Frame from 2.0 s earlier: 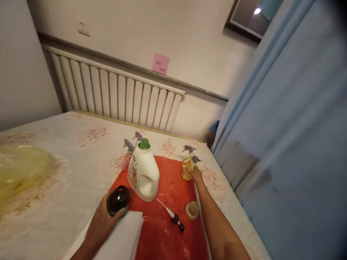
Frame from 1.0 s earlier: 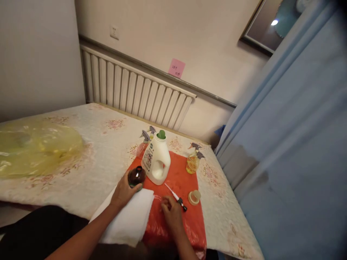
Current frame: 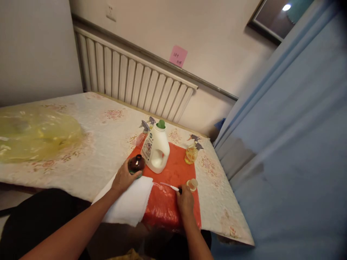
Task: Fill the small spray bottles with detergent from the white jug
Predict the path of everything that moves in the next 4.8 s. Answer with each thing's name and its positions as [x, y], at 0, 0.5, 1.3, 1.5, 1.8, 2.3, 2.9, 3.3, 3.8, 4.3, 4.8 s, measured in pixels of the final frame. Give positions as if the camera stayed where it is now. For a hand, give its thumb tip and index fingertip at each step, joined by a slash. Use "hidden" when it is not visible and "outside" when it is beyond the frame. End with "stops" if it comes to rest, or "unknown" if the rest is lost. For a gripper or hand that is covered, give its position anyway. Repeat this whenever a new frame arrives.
dark brown bottle with green label: [136, 165] [136, 164] [136, 164] [136, 164] [136, 164] [136, 165] [136, 159] [138, 160] [138, 162] [138, 160] [132, 154]
black pump head with white tube: [177, 189] [178, 183] [177, 179] stops
left hand: [140, 170]/[132, 157] [141, 170]/[133, 157] [141, 170]/[133, 157] [141, 171]/[133, 158] [140, 171]/[133, 158] [139, 171]/[132, 159] [137, 167]/[136, 153] [137, 168]/[138, 154] [136, 170]/[136, 153] [137, 168]/[138, 155] [127, 157]/[136, 147]
right hand: [180, 190]/[178, 188] [179, 184]/[180, 185] [180, 184]/[178, 183] [177, 193]/[176, 192] [174, 198]/[172, 197] [141, 191]/[137, 187] [138, 188]/[132, 185] stops

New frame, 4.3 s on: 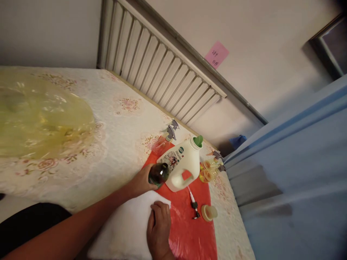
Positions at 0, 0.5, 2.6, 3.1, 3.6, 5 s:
white detergent jug: [181, 165] [181, 165] [188, 162] [195, 181] [205, 209] [208, 212]
left hand: [157, 185]/[160, 167] [155, 175]/[160, 159] [154, 186]/[157, 166] stops
right hand: [157, 212]/[150, 207] [156, 212]/[150, 207] [194, 166]/[197, 167] unknown

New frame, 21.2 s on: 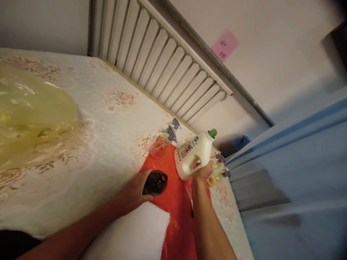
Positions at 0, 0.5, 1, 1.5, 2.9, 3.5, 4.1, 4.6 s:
left hand: [148, 195]/[153, 171] [149, 195]/[155, 172] [148, 196]/[156, 172] [149, 194]/[155, 172] [148, 195]/[156, 173] [148, 196]/[150, 171] [148, 206]/[148, 196] [149, 204]/[145, 192]

